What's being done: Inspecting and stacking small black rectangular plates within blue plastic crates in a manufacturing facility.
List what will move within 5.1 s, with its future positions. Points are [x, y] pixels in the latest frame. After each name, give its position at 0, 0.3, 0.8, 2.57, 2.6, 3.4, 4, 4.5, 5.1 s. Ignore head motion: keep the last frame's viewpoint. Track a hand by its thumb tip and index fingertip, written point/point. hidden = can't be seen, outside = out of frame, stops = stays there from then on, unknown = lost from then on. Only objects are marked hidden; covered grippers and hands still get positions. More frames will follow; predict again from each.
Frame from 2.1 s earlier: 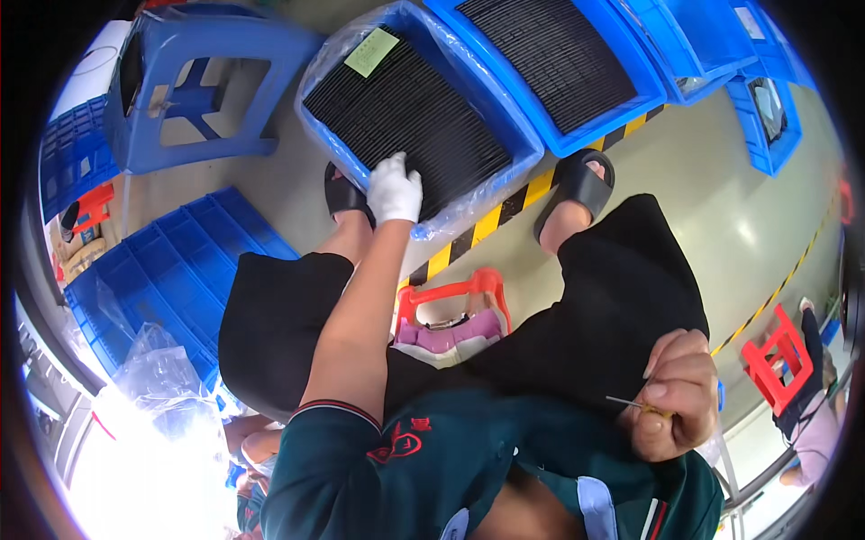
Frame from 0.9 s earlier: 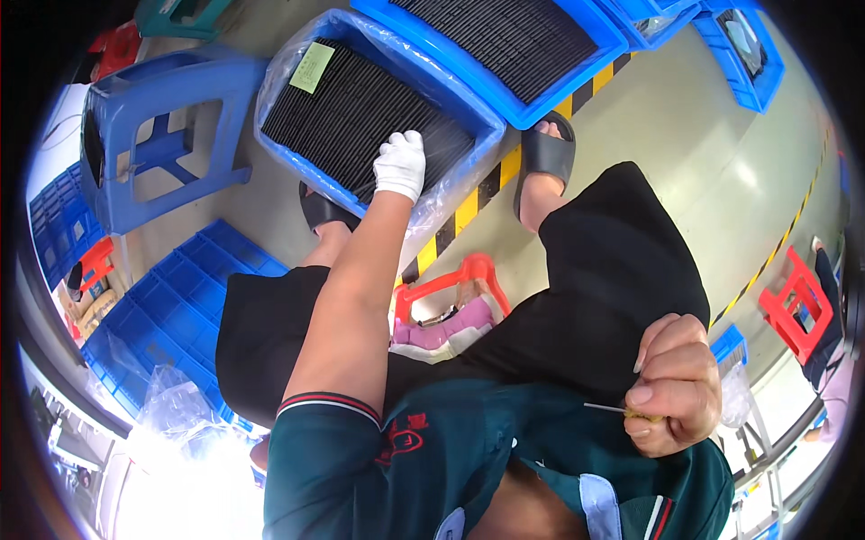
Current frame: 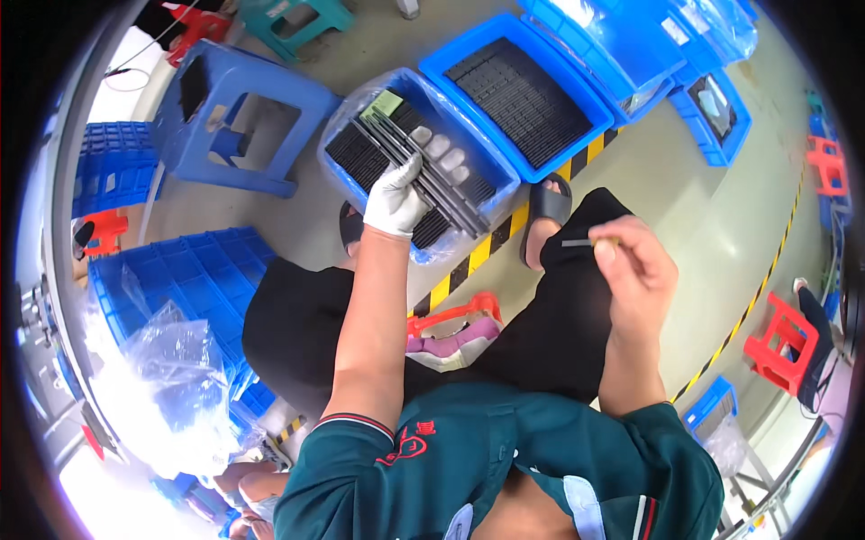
stack of black rectangular plates: [424, 171] [393, 178] [329, 186] [413, 235] [414, 238] [427, 265] [417, 233] stops
small yellow-handled scraper blade: [592, 242] [554, 170] [438, 145] [383, 80] [376, 83] [354, 143] [373, 112] stops
left hand: [410, 159]/[424, 137] [373, 149]/[364, 131] [310, 156]/[312, 121] [424, 250]/[458, 205] [426, 254]/[462, 209] [445, 265]/[481, 228] [435, 230]/[458, 198] stops
right hand: [595, 244]/[597, 229] [582, 182]/[571, 165] [479, 143]/[463, 131] [392, 76]/[385, 69] [384, 83]/[377, 77] [355, 140]/[354, 133] [374, 108]/[374, 99] [373, 115]/[368, 100] [374, 116]/[370, 101]

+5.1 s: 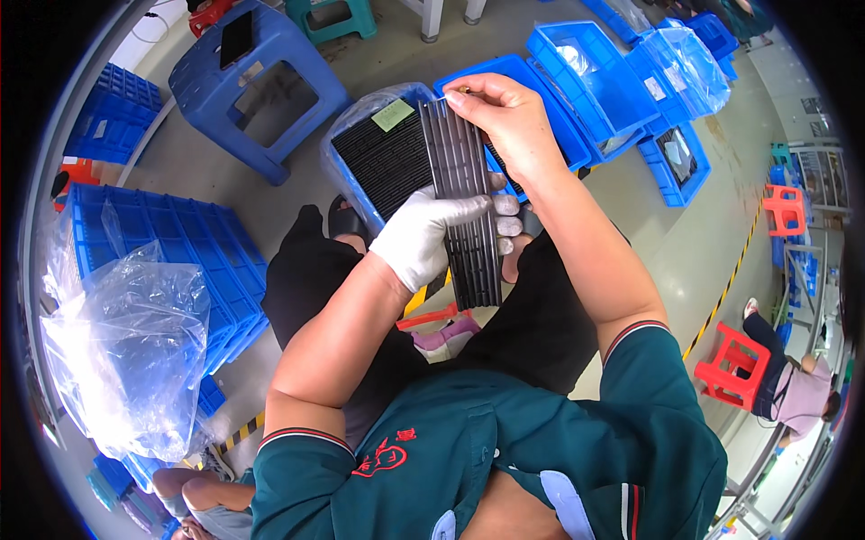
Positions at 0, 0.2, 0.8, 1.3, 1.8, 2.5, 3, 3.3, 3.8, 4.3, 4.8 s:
stack of black rectangular plates: [464, 198] [464, 197] [459, 194] [460, 196] [427, 183] [424, 180] [424, 179] [428, 178] [427, 175] stops
small yellow-handled scraper blade: [447, 96] [448, 96] [450, 91] [450, 90] [466, 137] [437, 155] [436, 156] [426, 151] [442, 133] [434, 139] [424, 147]
left hand: [485, 197]/[498, 182] [485, 196]/[497, 181] [480, 191]/[494, 176] [483, 194]/[494, 175] [454, 175]/[463, 160] [449, 178]/[455, 161] [450, 178]/[452, 159] [449, 169]/[451, 158] [449, 165]/[456, 148] [442, 165]/[450, 148] [440, 168]/[447, 150]
right hand: [450, 97]/[445, 86] [451, 96]/[445, 86] [452, 91]/[448, 85] [453, 89]/[449, 84] [470, 133]/[470, 125] [444, 156]/[449, 147] [443, 153]/[447, 147] [437, 147]/[446, 141] [447, 134]/[444, 123] [441, 140]/[439, 130] [437, 149]/[436, 140]

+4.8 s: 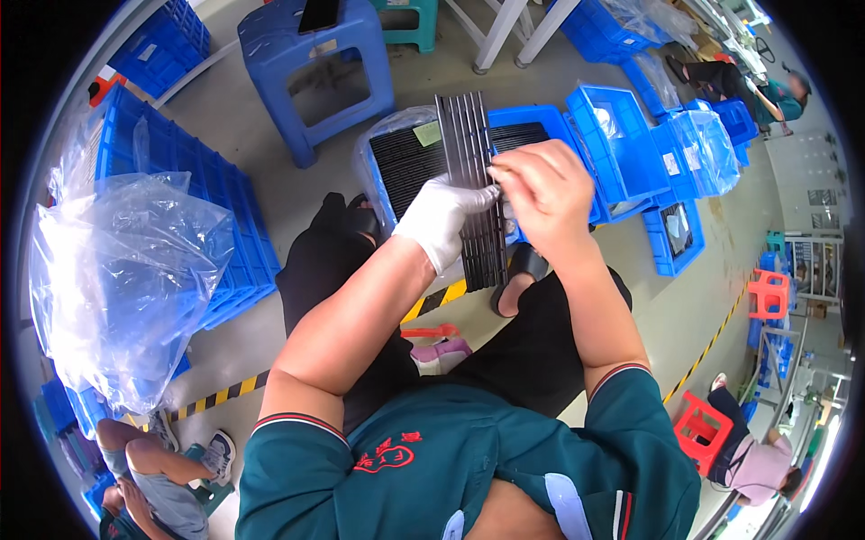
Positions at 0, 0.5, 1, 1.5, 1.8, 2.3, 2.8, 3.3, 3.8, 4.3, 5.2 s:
stack of black rectangular plates: [473, 189] [472, 190] [469, 188] [471, 187] [474, 188] [475, 189] [475, 193] [478, 193] [478, 194] [483, 198] [437, 172]
small yellow-handled scraper blade: [492, 166] [490, 162] [473, 171] [485, 162] [477, 169] [488, 163] [476, 175] [481, 171] [478, 169] [473, 178] [483, 178]
left hand: [493, 189]/[501, 175] [492, 187]/[500, 172] [489, 189]/[493, 178] [491, 186]/[495, 176] [491, 190]/[494, 180] [496, 187]/[503, 175] [492, 188]/[498, 177] [497, 191]/[503, 178] [495, 189]/[502, 178] [501, 192]/[505, 182] [444, 138]/[456, 137]
right hand: [502, 172]/[505, 163] [494, 166]/[497, 156] [484, 176]/[487, 170] [490, 167]/[493, 158] [484, 176]/[488, 169] [491, 169]/[492, 159] [485, 180]/[487, 169] [484, 178]/[487, 172] [484, 173]/[487, 165] [479, 180]/[479, 173] [486, 180]/[491, 174]

